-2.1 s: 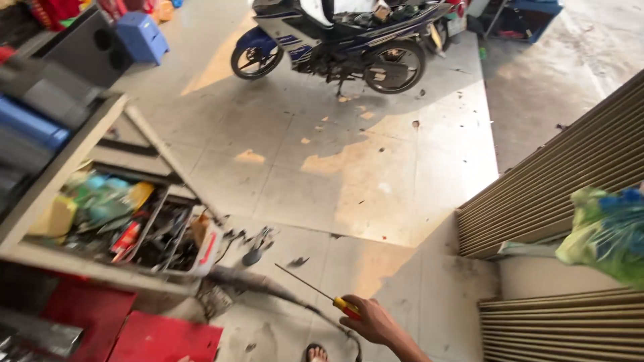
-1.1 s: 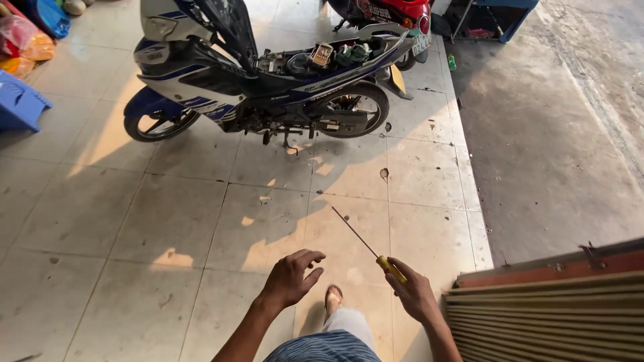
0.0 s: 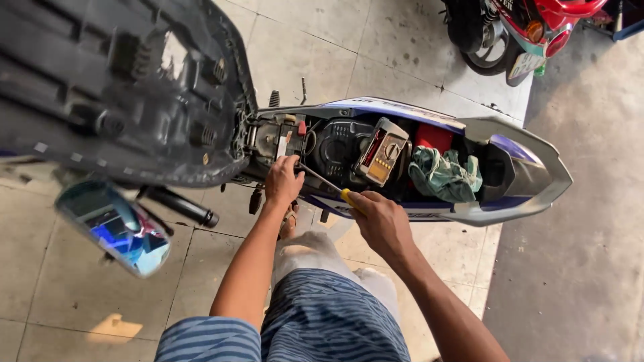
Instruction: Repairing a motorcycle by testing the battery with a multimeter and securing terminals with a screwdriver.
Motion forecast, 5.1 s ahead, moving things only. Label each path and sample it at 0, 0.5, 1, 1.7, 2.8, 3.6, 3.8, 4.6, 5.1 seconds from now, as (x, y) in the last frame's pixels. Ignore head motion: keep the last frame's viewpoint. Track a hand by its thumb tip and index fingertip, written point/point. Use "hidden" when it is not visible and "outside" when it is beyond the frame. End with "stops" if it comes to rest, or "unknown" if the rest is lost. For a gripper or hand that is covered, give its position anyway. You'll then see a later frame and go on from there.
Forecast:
yellow-handled screwdriver: (341, 192) (325, 164) hidden hidden hidden (308, 144) (310, 148) (317, 140) (302, 153)
left hand: (301, 173)/(298, 159) (300, 169)/(298, 163) (302, 166)/(306, 168) (301, 152)/(303, 165) (303, 157)/(303, 167) (302, 156)/(307, 157) (304, 153)/(301, 157) (303, 156)/(302, 155) (297, 164)/(294, 161)
right hand: (351, 210)/(346, 195) (342, 182)/(333, 179) (300, 148)/(299, 149) (308, 152)/(306, 149) (313, 153)/(301, 147) (293, 149)/(296, 136) (290, 153)/(292, 140) (295, 146)/(300, 142) (290, 151)/(294, 145)

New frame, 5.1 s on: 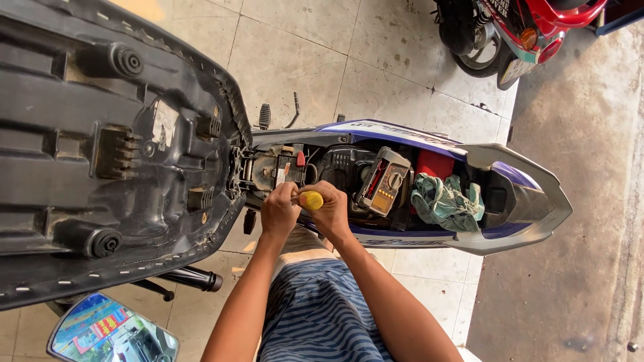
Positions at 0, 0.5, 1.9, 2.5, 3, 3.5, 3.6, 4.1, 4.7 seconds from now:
yellow-handled screwdriver: (308, 200) (323, 194) (412, 183) (364, 158) (343, 156) (334, 161) (333, 162) (326, 170) (310, 188)
left hand: (298, 197)/(295, 196) (292, 201)/(288, 196) (314, 205)/(312, 194) (302, 164)/(303, 160) (301, 161)/(304, 162) (305, 161)/(306, 161) (306, 160)/(306, 161) (301, 168)/(305, 161) (301, 163)/(306, 169)
right hand: (295, 199)/(299, 193) (314, 202)/(315, 193) (418, 183)/(412, 173) (377, 165)/(373, 152) (351, 160)/(349, 151) (339, 168)/(340, 156) (336, 170)/(338, 157) (322, 180)/(326, 167) (307, 196)/(306, 183)

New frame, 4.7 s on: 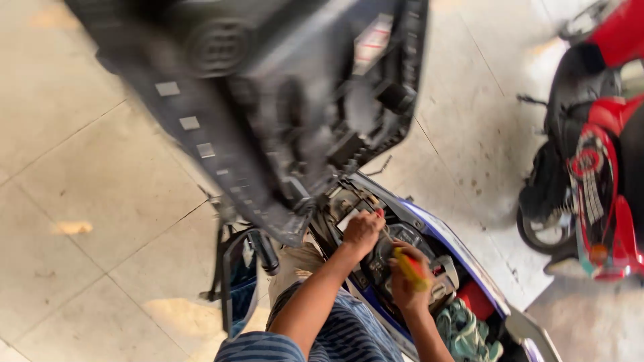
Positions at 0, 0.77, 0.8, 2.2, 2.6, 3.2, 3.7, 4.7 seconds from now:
yellow-handled screwdriver: (401, 256) (409, 224) (407, 226) (422, 230) (425, 228) (426, 232) (423, 241) (431, 238)
left hand: (377, 220)/(377, 227) (368, 215)/(377, 213) (370, 214)/(377, 213) (370, 211)/(372, 215) (371, 209)/(374, 215) (373, 211)/(375, 218) (373, 210)/(374, 217) (378, 211)/(381, 218)
right hand: (393, 260)/(400, 250) (415, 232)/(423, 237) (419, 238)/(421, 237) (442, 256)/(424, 244) (444, 253)/(427, 234) (441, 256)/(436, 243) (421, 264)/(424, 236) (422, 267)/(425, 244)

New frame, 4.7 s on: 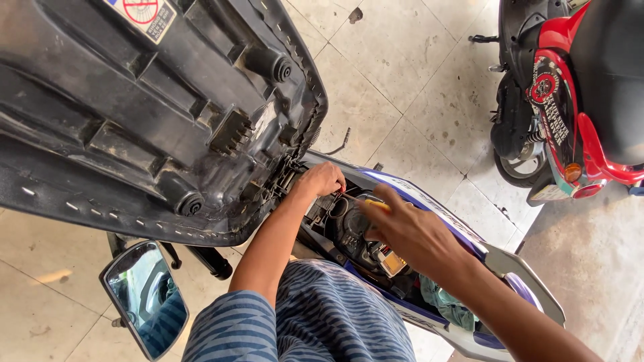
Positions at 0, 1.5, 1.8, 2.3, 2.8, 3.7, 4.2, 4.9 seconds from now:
yellow-handled screwdriver: (370, 203) (493, 261) (387, 210) (379, 209) (375, 208) (371, 215) (365, 223) (367, 217)
black motorcycle battery: (318, 209) (318, 209) (318, 209) (318, 209) (318, 209) (318, 209) (318, 209) (311, 197)
left hand: (338, 188)/(343, 194) (337, 195)/(331, 188) (337, 196)/(330, 190) (348, 206)/(335, 198) (321, 226)/(318, 214) (319, 223)/(315, 222) (309, 242)/(315, 230) (303, 206)/(324, 183)
right hand: (367, 235)/(366, 211) (547, 251)/(536, 243) (377, 216)/(379, 208) (339, 192)/(338, 181) (339, 202)/(339, 195) (324, 211)/(334, 194) (318, 222)/(337, 188) (317, 222)/(337, 186)

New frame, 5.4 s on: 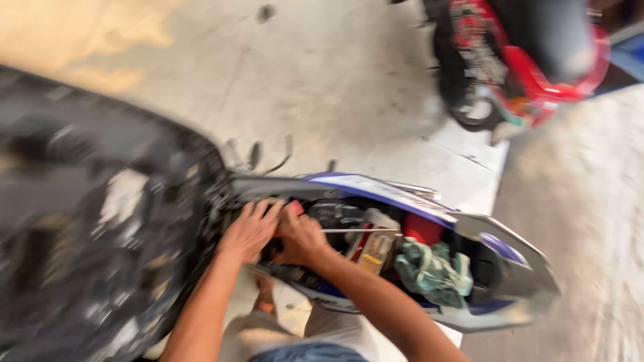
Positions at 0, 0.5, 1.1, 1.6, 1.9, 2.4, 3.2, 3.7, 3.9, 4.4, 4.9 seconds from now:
yellow-handled screwdriver: (326, 231) (319, 234) (409, 360) outside (264, 357) (268, 346) (259, 328) (255, 327) (241, 338) stops
black motorcycle battery: (267, 227) (276, 218) (273, 230) (277, 240) (275, 240) (275, 242) (282, 241) stops
left hand: (258, 243)/(271, 216) (276, 225)/(273, 222) (267, 244)/(285, 219) (269, 257)/(287, 219) (267, 257)/(289, 219) (265, 260)/(289, 220) (271, 232)/(284, 224) (269, 243)/(282, 224) (267, 252)/(283, 224) (279, 257)/(287, 218) (280, 259)/(288, 216)
right hand: (277, 259)/(285, 214) (280, 225)/(280, 215) outside/(424, 351) outside outside/(256, 360) outside/(267, 347) (257, 332)/(256, 342) (255, 333)/(248, 346) (240, 343)/(228, 359) stops

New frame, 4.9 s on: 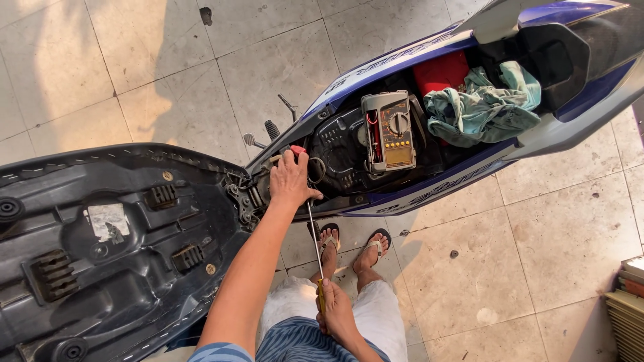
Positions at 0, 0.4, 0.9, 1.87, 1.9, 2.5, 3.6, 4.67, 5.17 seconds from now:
yellow-handled screwdriver: (321, 279) (310, 280) (317, 277) (335, 257) (335, 257) (333, 258) (340, 292) outside hidden
black motorcycle battery: (295, 179) (295, 178) (294, 179) (294, 184) (295, 184) (295, 185) (295, 187) outside outside
left hand: (323, 198)/(302, 158) (323, 198)/(302, 157) (321, 195)/(301, 164) (305, 202)/(301, 171) (305, 202)/(301, 171) (304, 201)/(298, 173) (301, 204)/(297, 173) outside outside
right hand: (325, 278)/(319, 296) (316, 279)/(303, 296) (323, 275)/(313, 290) (338, 259)/(340, 272) (338, 259)/(340, 273) (338, 261)/(340, 276) (343, 295)/(335, 305) outside/(489, 351) unknown

